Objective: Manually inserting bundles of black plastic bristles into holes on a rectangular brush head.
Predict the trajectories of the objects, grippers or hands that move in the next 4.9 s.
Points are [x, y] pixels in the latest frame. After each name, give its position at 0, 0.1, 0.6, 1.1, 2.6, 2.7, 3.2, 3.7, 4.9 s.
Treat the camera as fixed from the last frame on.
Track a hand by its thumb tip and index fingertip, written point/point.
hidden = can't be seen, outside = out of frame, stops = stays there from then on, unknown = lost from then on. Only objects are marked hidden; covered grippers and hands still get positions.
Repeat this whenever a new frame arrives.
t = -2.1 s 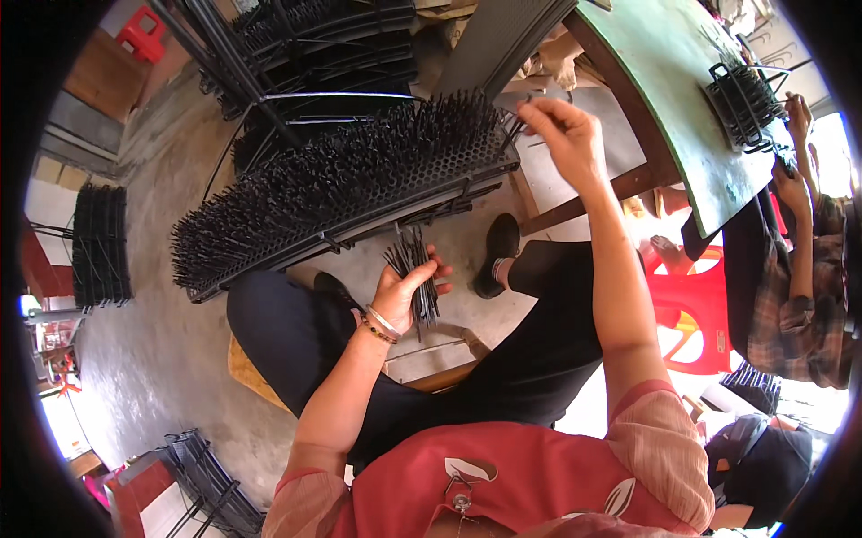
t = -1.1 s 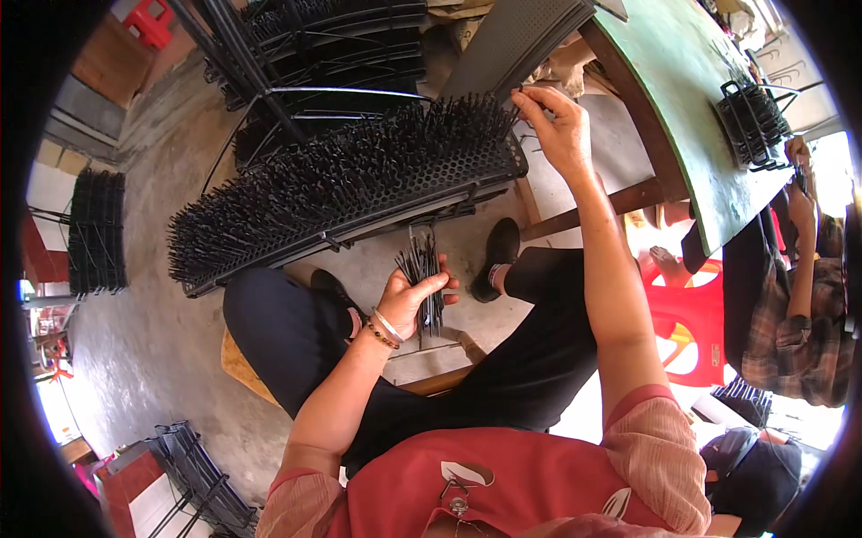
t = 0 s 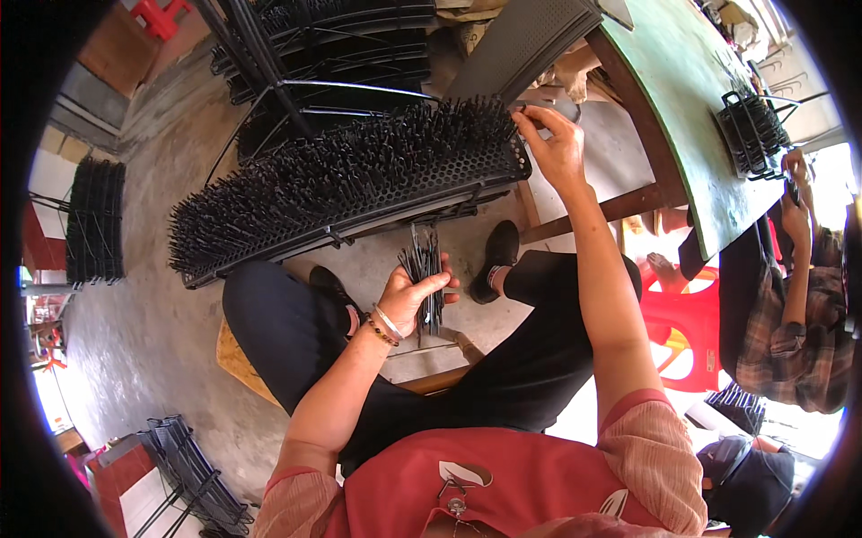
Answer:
small tuft of black bristles: hidden hidden hidden hidden hidden hidden [448, 205] [464, 133] hidden
left hand: [445, 276]/[448, 259] [445, 276]/[449, 259] [444, 276]/[448, 259] [444, 276]/[448, 259] [441, 268]/[441, 259] [438, 264]/[439, 254] [426, 254]/[429, 243] [438, 265]/[447, 256] [442, 270]/[450, 256]
right hand: [518, 119]/[523, 112] [517, 119]/[523, 112] [511, 121]/[522, 118] [508, 120]/[520, 120] [516, 125]/[521, 115] [491, 157]/[496, 153] [451, 185]/[451, 189] [456, 142]/[456, 136] [436, 159]/[430, 126]

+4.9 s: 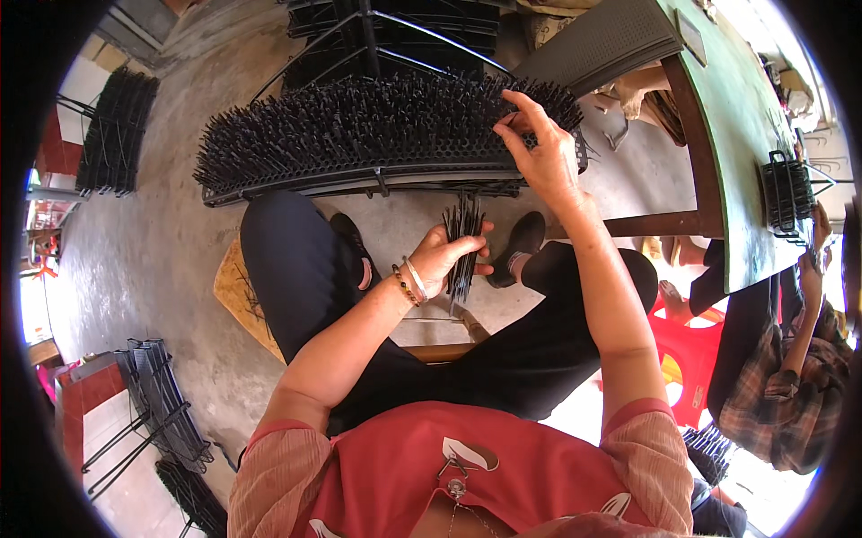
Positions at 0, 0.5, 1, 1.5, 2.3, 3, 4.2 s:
bundle of black plastic bristles: [462, 247] [460, 247] [457, 245] [456, 246] [446, 242] [441, 240] [430, 241]
left hand: [481, 240]/[490, 228] [478, 238]/[486, 223] [475, 234]/[484, 225] [473, 236]/[483, 225] [464, 232]/[471, 218] [458, 230]/[464, 220] [445, 228]/[451, 215]
right hand: [504, 130]/[507, 97] [503, 126]/[507, 91] [504, 127]/[507, 102] [511, 123]/[511, 106] [519, 120]/[513, 109] [520, 125]/[513, 116] [464, 183]/[461, 183]

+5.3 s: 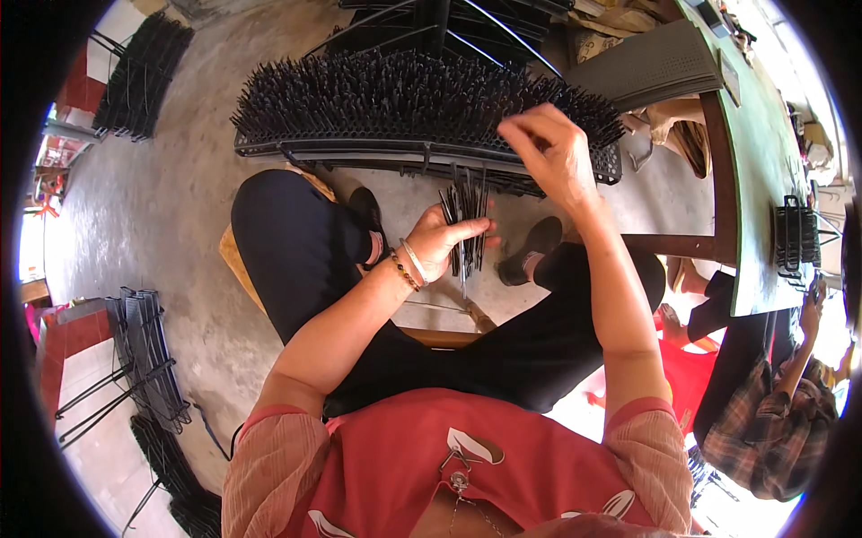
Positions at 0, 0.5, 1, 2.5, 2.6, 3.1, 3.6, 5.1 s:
right hand: [508, 138]/[509, 128] [543, 125]/[538, 121] [535, 109]/[533, 102] [515, 127]/[517, 118] [512, 131]/[513, 121] [510, 159]/[507, 164] [535, 117]/[542, 98] [550, 131]/[546, 132]

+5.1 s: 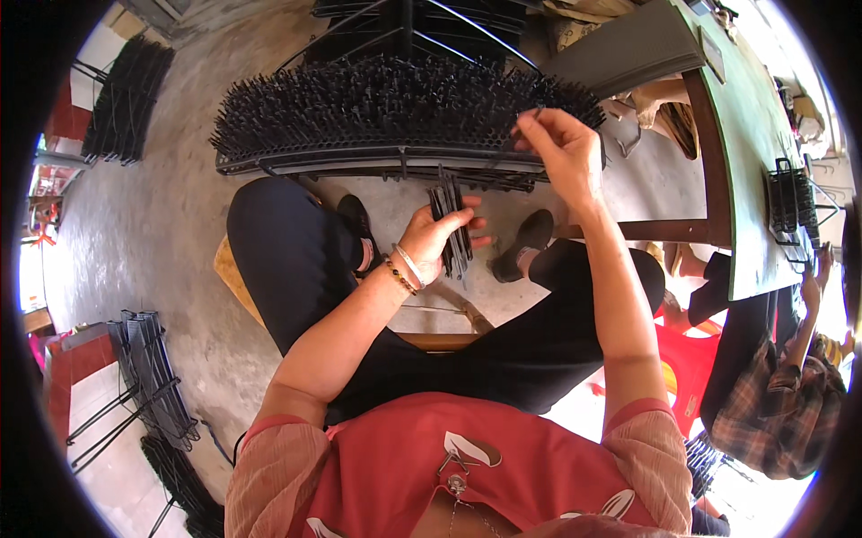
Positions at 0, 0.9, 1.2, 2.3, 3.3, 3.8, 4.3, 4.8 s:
bundle of black plastic bristles: [451, 226] [457, 233] [457, 233] [458, 235] [459, 235] [465, 226] [476, 227] [476, 227]
right hand: [521, 123]/[518, 125] [512, 117]/[516, 107] [510, 120]/[511, 109] [497, 128]/[497, 107] [501, 127]/[497, 109] [523, 134]/[522, 122] [496, 185]/[491, 189] [522, 162]/[511, 165]

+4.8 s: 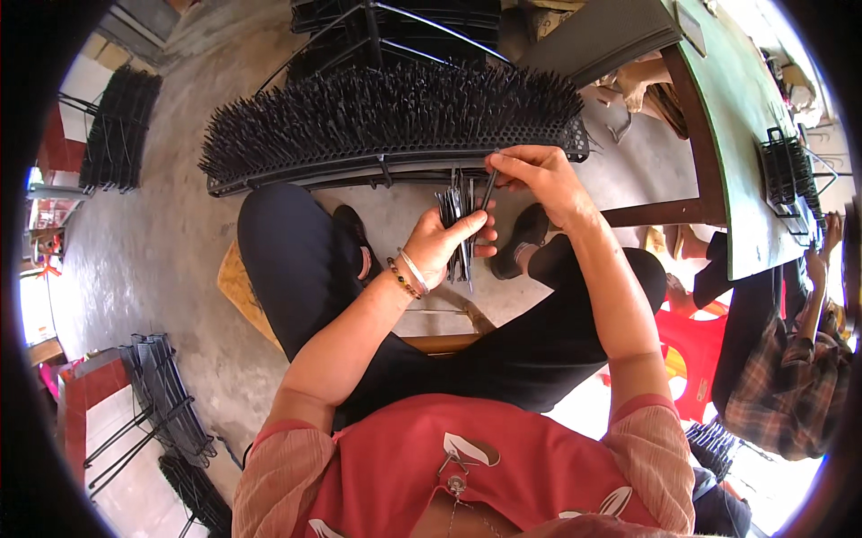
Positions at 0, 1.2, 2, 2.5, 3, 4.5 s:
small tuft of black bristles: [489, 188] [506, 106] [504, 107] [514, 128] hidden hidden
right hand: [500, 157]/[491, 161] [506, 116]/[507, 92] [504, 118]/[505, 94] [497, 123]/[495, 104] [500, 124]/[498, 106] [550, 93]/[549, 89]

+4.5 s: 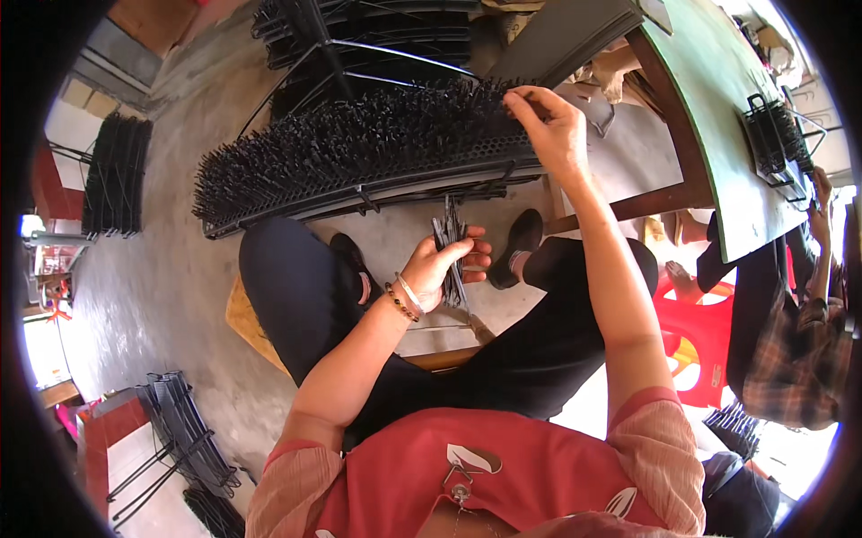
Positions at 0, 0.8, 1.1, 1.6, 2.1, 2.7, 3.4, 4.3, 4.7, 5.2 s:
bundle of black plastic bristles: [450, 253] [452, 255] [451, 256] [452, 256] [451, 246] [457, 258] [462, 262] [462, 262] [466, 262] [453, 244]
left hand: [469, 241]/[481, 232] [471, 244]/[482, 235] [472, 244]/[483, 236] [470, 242]/[484, 233] [467, 231]/[485, 225] [479, 246]/[493, 238] [479, 254]/[493, 242] [482, 253]/[482, 241] [482, 257]/[487, 240] [474, 239]/[479, 217]
right hand: [513, 101]/[513, 97] [487, 117]/[489, 107] [486, 120]/[486, 107] [500, 118]/[496, 107] [461, 208]/[459, 210] [490, 159]/[481, 167] [525, 99]/[524, 93] [509, 119]/[508, 103] [511, 118]/[511, 106] [475, 201]/[475, 199]

